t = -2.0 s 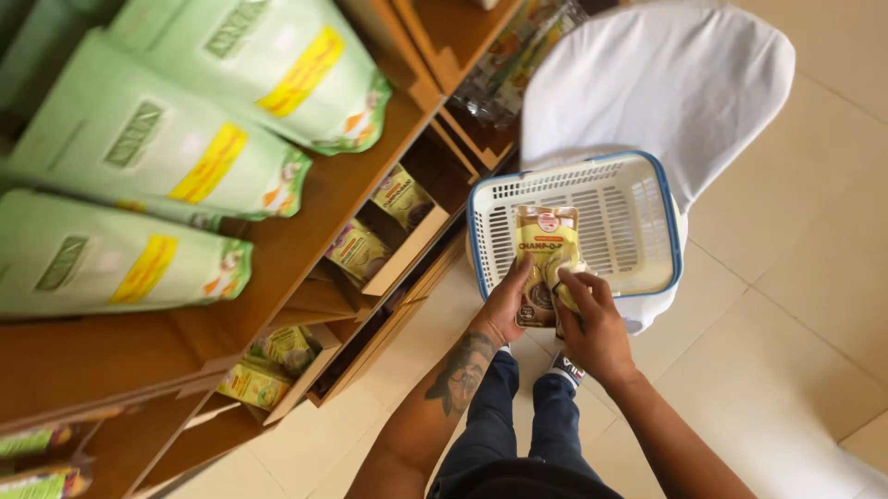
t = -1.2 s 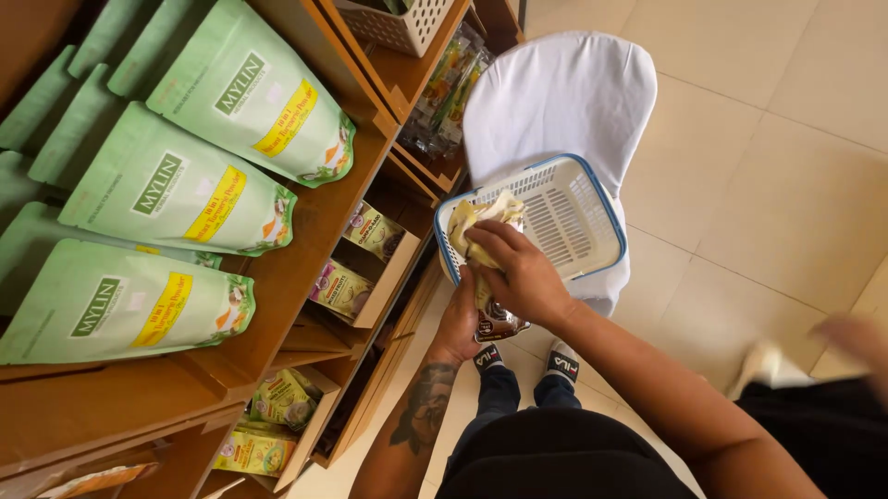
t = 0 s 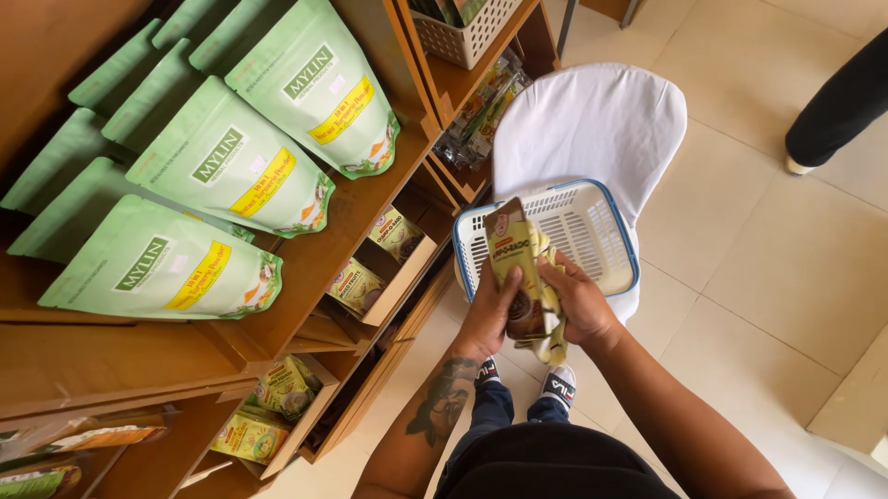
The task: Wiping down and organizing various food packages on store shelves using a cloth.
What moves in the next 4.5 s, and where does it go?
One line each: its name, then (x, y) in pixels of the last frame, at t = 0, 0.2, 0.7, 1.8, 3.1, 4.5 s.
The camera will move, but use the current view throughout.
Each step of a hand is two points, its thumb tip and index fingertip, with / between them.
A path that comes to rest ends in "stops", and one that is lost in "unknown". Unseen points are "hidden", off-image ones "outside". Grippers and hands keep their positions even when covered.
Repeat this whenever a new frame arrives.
yellow and brown Champ-O-Rado packet: (515, 266) (478, 263) (501, 256) (497, 263) (505, 275) (498, 272)
yellow patterned cloth: (551, 305) (513, 305) (498, 284) (504, 270) (566, 292) (525, 282)
left hand: (522, 265)/(504, 242) (470, 231)/(471, 220) (464, 249)/(509, 241) (454, 237)/(507, 248) (501, 268)/(498, 256) (459, 246)/(495, 244)
right hand: (538, 259)/(529, 251) (502, 296)/(499, 289) (496, 325)/(487, 294) (502, 313)/(500, 279) (551, 304)/(551, 276) (531, 317)/(523, 286)

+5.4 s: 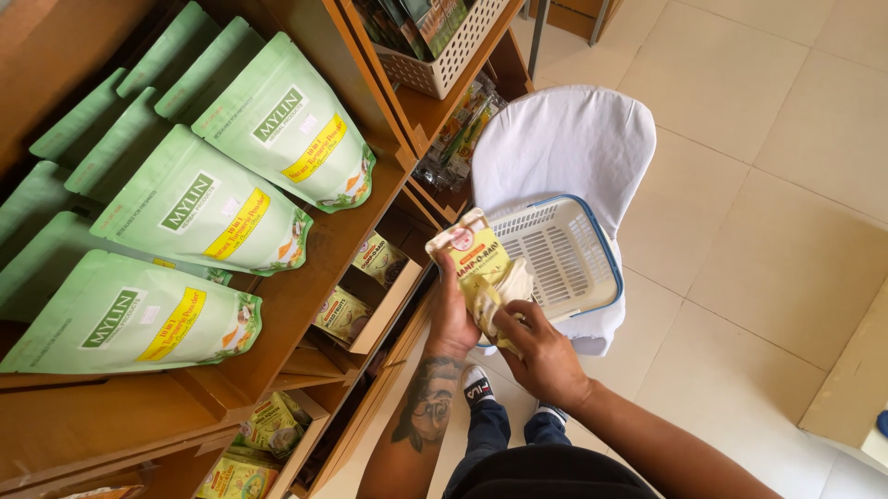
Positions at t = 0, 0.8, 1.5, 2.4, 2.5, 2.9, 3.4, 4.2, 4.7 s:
yellow and brown Champ-O-Rado packet: (475, 263) (497, 298) (492, 289) (428, 307) (411, 305) (357, 287) hidden hidden (339, 285)
yellow patterned cloth: (495, 297) (516, 284) (528, 279) (477, 319) (460, 315) (393, 284) (389, 304) (368, 289) (356, 277)
left hand: (431, 255)/(465, 244) (467, 269)/(498, 262) (448, 259)/(483, 256) (432, 318)/(424, 304) (415, 314)/(406, 302) (355, 293)/(340, 289) (351, 311)/(339, 307) (362, 301)/(353, 296) (350, 290)/(346, 292)
right hand: (501, 342)/(493, 316) (511, 317)/(517, 292) (518, 308)/(530, 287) (459, 312)/(466, 303) (442, 310)/(450, 299) (376, 277)/(382, 264) (363, 282)/(371, 280) (366, 296)/(363, 281) (367, 290)/(360, 276)

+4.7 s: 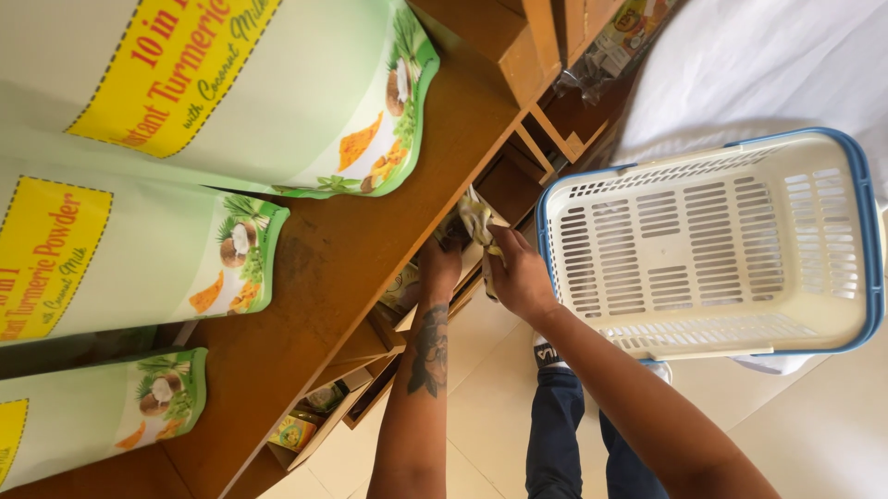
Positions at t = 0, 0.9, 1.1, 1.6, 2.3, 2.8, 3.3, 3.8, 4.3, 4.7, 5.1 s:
yellow patterned cloth: (480, 230) (519, 292) (526, 281) (562, 299) (728, 376) outside (717, 387) (610, 419) (602, 390) (556, 365) (536, 355)
left hand: (457, 235)/(448, 232) (450, 250)/(429, 234) (453, 254)/(444, 239) (530, 288)/(500, 260) (677, 344)/(707, 332) (811, 396)/(795, 294) (679, 328)/(649, 287) (621, 419)/(606, 367) (604, 432)/(608, 384) (544, 361)/(534, 335) (524, 370)/(517, 351)
right hand: (492, 254)/(487, 229) (522, 290)/(523, 270) (528, 288)/(529, 268) (557, 307)/(567, 279) (729, 435)/(741, 383) outside (740, 490)/(745, 386) (638, 445)/(643, 401) (622, 393)/(616, 351) (568, 394)/(564, 337) (548, 375)/(537, 333)

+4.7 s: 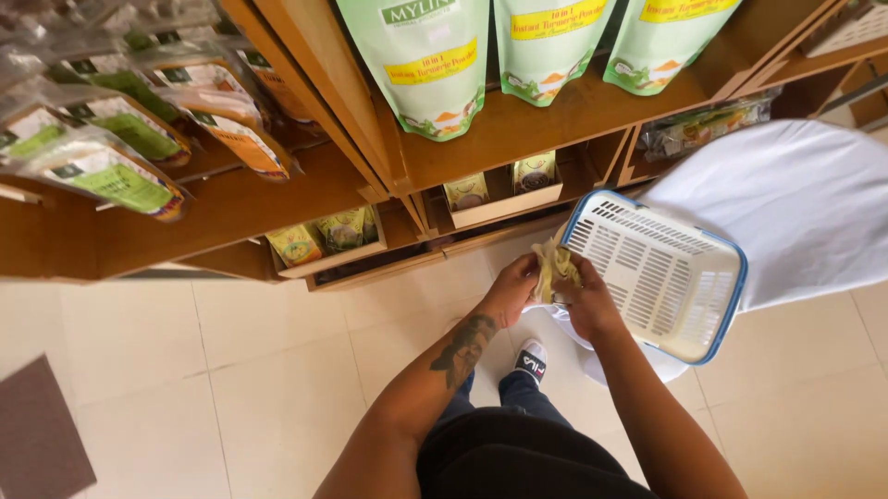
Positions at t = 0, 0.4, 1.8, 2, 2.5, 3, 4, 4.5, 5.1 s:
yellow patterned cloth: (554, 270) (537, 272) (485, 260) (510, 276) (508, 211) (594, 167) (529, 191) (513, 200) (508, 200)
left hand: (547, 268)/(544, 257) (524, 279)/(524, 269) (468, 242)/(469, 249) (499, 274)/(509, 261) (473, 246)/(465, 205) (558, 205)/(554, 162) (500, 224)/(507, 197) (496, 227)/(496, 194) (489, 230)/(496, 189)
right hand: (557, 279)/(570, 251) (541, 283)/(546, 258) (492, 261)/(503, 249) (504, 296)/(519, 259) (496, 231)/(485, 193) (594, 182)/(577, 154) (514, 220)/(518, 183) (502, 222)/(515, 188) (499, 226)/(519, 191)

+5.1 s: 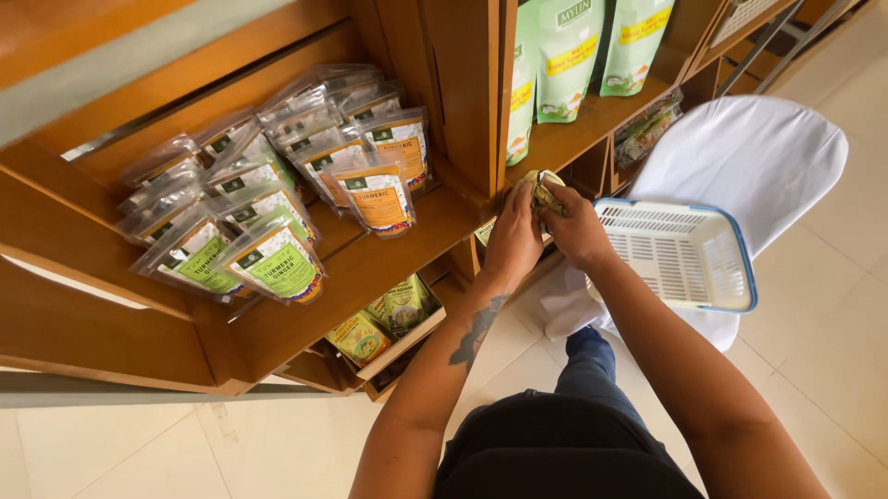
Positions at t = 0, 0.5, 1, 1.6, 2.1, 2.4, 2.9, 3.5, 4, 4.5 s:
yellow patterned cloth: (541, 191) (538, 193) (532, 202) (510, 228) (453, 258) (469, 285) (534, 294) (576, 318) (582, 328) (573, 314)
left hand: (537, 218)/(532, 184) (529, 225)/(525, 188) (527, 229)/(524, 193) (507, 257)/(507, 225) (445, 287)/(430, 244) (458, 300)/(457, 262) (509, 290)/(506, 275) (590, 305)/(590, 284) (537, 299)/(532, 286) (559, 282)/(561, 275)
right hand: (540, 214)/(543, 185) (535, 217)/(533, 187) (532, 225)/(529, 198) (510, 252)/(513, 226) (447, 282)/(439, 257) (477, 298)/(471, 278) (585, 313)/(581, 298) (587, 334)/(576, 323) (615, 318)/(601, 311) (595, 299)/(574, 296)

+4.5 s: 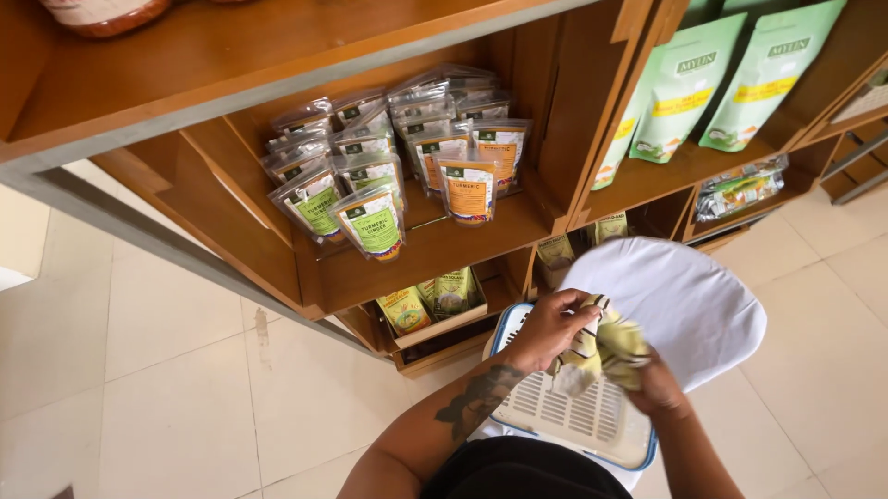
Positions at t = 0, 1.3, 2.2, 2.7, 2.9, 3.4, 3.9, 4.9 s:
yellow patterned cloth: (599, 349) (599, 319) (586, 330) (612, 309) (601, 300) (609, 313) (622, 322) (628, 398)
orange-label turmeric pouch: (469, 191) (470, 183) (476, 194) (536, 265) (569, 291) (575, 294) (580, 308) (594, 317)
left hand: (596, 314)/(599, 309) (472, 215)/(437, 194) (483, 219)/(458, 203) (527, 291)/(522, 269) (566, 326)/(557, 301) (565, 324)/(561, 304) (564, 341)/(565, 314) (566, 329)/(568, 320)
right hand: (626, 343)/(605, 334) (622, 333)/(599, 302) (597, 337)/(584, 328) (624, 319)/(617, 294) (569, 317)/(583, 296) (608, 304)/(610, 297) (624, 320)/(624, 312) (658, 389)/(651, 383)

